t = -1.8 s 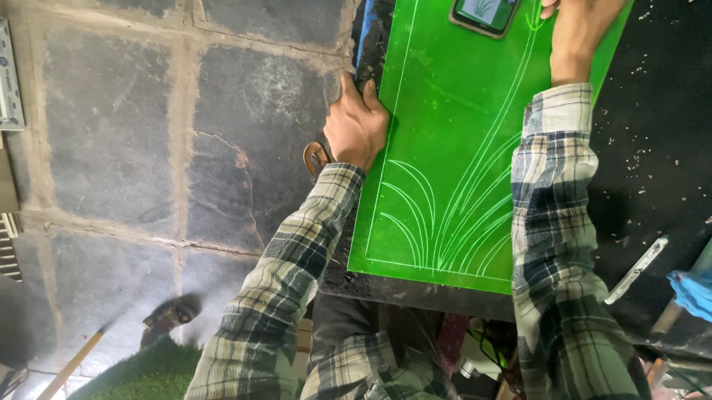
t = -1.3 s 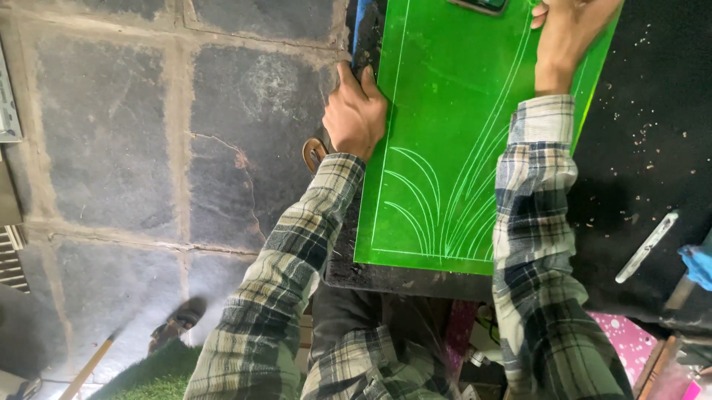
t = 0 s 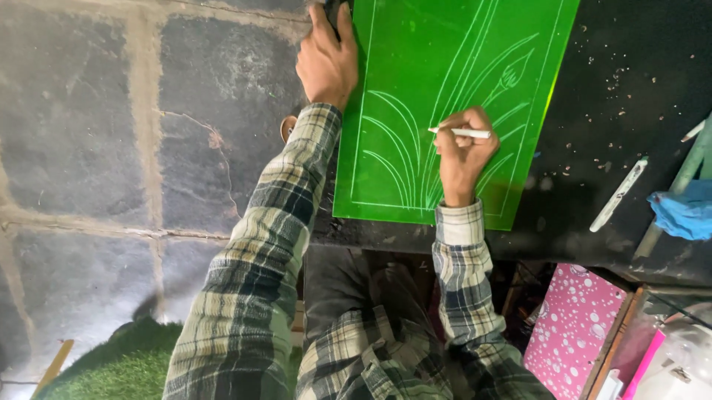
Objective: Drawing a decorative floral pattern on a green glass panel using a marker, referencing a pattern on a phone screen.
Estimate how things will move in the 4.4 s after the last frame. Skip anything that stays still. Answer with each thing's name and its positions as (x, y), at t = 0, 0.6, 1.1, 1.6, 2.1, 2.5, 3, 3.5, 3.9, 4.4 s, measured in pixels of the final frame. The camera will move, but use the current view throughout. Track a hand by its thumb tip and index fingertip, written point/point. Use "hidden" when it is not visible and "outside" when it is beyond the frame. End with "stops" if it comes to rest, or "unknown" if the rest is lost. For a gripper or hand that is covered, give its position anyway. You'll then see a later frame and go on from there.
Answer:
white marking pencil: (461, 132) (440, 209) (477, 169) (415, 193) (404, 181) (410, 127) (458, 24) outside (498, 150) (586, 165)
left hand: (342, 6)/(323, 7) (338, 22)/(328, 42) (334, 4)/(311, 4) (332, 1)/(313, 7) outside/(316, 5) outside/(316, 2) (341, 5)/(316, 7) outside (376, 29)/outside (470, 180)/(449, 117)
right hand: (449, 124)/(447, 127) (427, 199)/(426, 205) (452, 168)/(454, 167) (376, 213)/(390, 171) (360, 233)/(380, 154) (360, 184)/(402, 91) (400, 65)/outside (402, 78)/outside (477, 143)/(484, 132) (579, 143)/(585, 138)

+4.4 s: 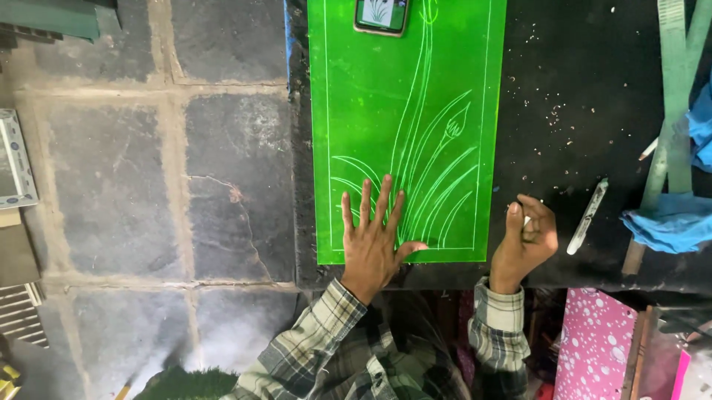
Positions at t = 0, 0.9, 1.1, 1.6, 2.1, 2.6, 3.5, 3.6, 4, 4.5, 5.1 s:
white marking pencil: (525, 222) (527, 216) (523, 214) (530, 208) (533, 206) (533, 209) (513, 211) (513, 201) (479, 42) outside outside
left hand: (426, 245)/(400, 192) (448, 136)/(419, 84) (456, 85)/(422, 37) (449, 105)/(414, 58) (427, 203)/(400, 155) (383, 212)/(377, 224) (402, 123)/(396, 126) (408, 106)/(401, 104) (303, 26)/(279, 13) (292, 21)/(287, 31) (296, 21)/(290, 36)
right hand: (515, 204)/(520, 198) (516, 202)/(523, 199) (512, 200)/(520, 197) (519, 192)/(524, 190) (524, 189)/(528, 191) (524, 189)/(528, 193) (529, 192)/(522, 187) (529, 197)/(525, 184) (512, 12)/(468, 24) outside outside

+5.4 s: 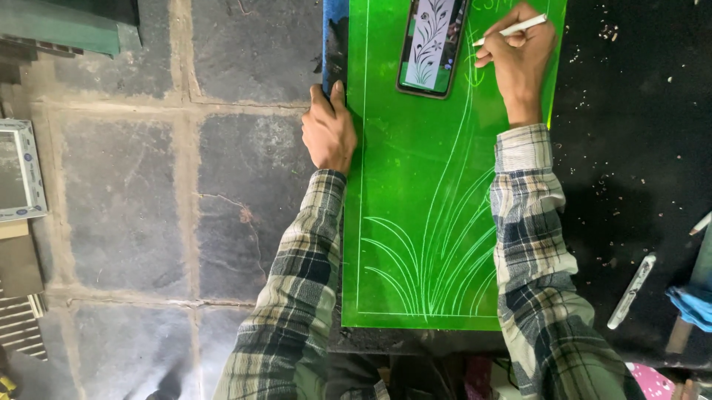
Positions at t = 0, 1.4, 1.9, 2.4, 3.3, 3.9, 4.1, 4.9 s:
white marking pencil: (511, 30) (527, 95) (517, 139) (503, 185) (478, 259) (473, 313) (473, 319) (477, 228)
left hand: (336, 82)/(330, 95) (340, 194)/(333, 186) (340, 195)/(335, 193) (343, 200)/(338, 203) (338, 199)/(334, 198) (336, 197)/(329, 192) (332, 197)/(327, 193) (337, 156)/(330, 176)
right hand: (494, 32)/(491, 30) (513, 90)/(514, 94) (504, 132)/(503, 137) (487, 179)/(486, 183) (465, 253)/(462, 258) (458, 308)/(458, 314) (456, 315)/(455, 318) (454, 234)/(456, 225)

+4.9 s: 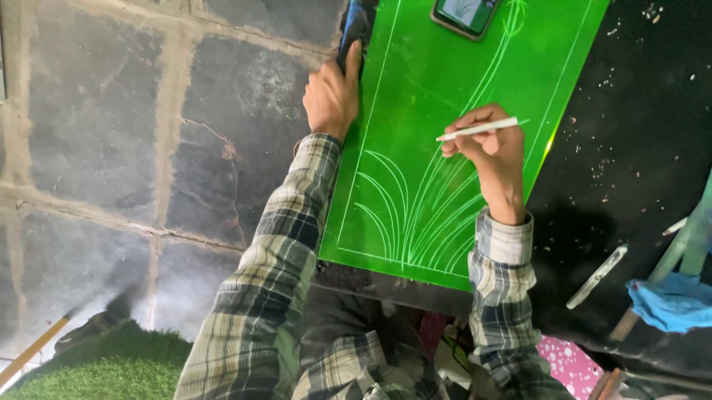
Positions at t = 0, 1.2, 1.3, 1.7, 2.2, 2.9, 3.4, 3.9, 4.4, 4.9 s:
white marking pencil: (478, 129) (443, 65) (443, 63) (443, 44) (442, 36) (442, 30) (442, 38) (439, 114) (440, 155) (442, 27)
right hand: (456, 133)/(461, 124) (427, 69)/(428, 65) (428, 66)/(428, 62) (427, 46)/(428, 43) (430, 37)/(428, 35) (428, 27)/(426, 26) (427, 37)/(427, 36) (427, 113)/(423, 111) (424, 164)/(428, 169) (427, 26)/(426, 23)

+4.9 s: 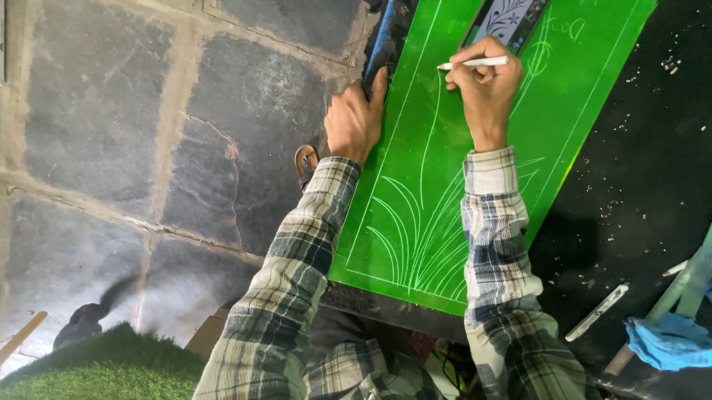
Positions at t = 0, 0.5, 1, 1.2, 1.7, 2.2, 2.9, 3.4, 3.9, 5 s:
white marking pencil: (473, 63) (470, 69) (470, 70) (472, 76) (471, 129) (453, 196) (513, 157) (527, 129) (525, 85) (546, 97)
left hand: (383, 71)/(363, 96) (383, 70)/(365, 93) (383, 72)/(366, 99) (381, 71)/(366, 95) (380, 73)/(364, 94) (382, 74)/(363, 101) (381, 73)/(363, 94) (383, 68)/(363, 85) (380, 68)/(363, 86) outside/(372, 6)
right hand: (458, 61)/(457, 58) (458, 65)/(456, 66) (457, 64)/(456, 65) (461, 70)/(457, 72) (459, 124)/(457, 124) (441, 187)/(439, 192) (494, 146)/(493, 144) (501, 110)/(513, 103) (477, 75)/(546, 37) (547, 85)/(545, 60)

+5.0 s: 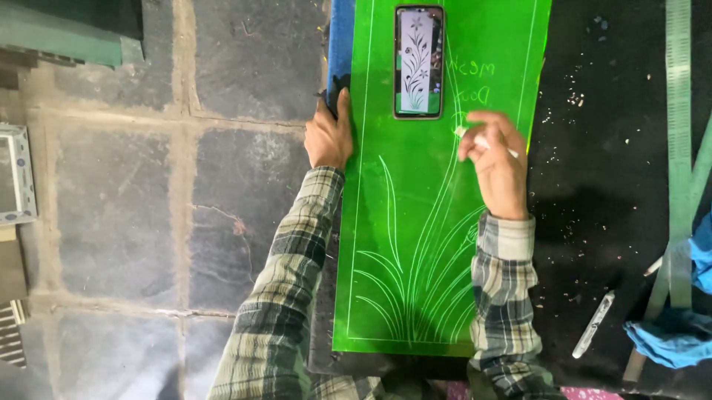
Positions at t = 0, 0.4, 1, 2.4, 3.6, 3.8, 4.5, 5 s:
white marking pencil: (486, 142) (446, 183) (439, 176) (440, 180) (463, 191) (466, 204) (457, 267) (443, 167)
left hand: (344, 91)/(329, 102) (345, 93)/(322, 101) (343, 91)/(329, 108) (341, 89)/(332, 109) stops
right hand: (481, 134)/(475, 113) (445, 163)/(437, 184) (429, 179)/(431, 174) (431, 181)/(431, 180) (456, 187)/(456, 182) (458, 197)/(460, 194) (452, 255)/(451, 255) (431, 167)/(436, 167)

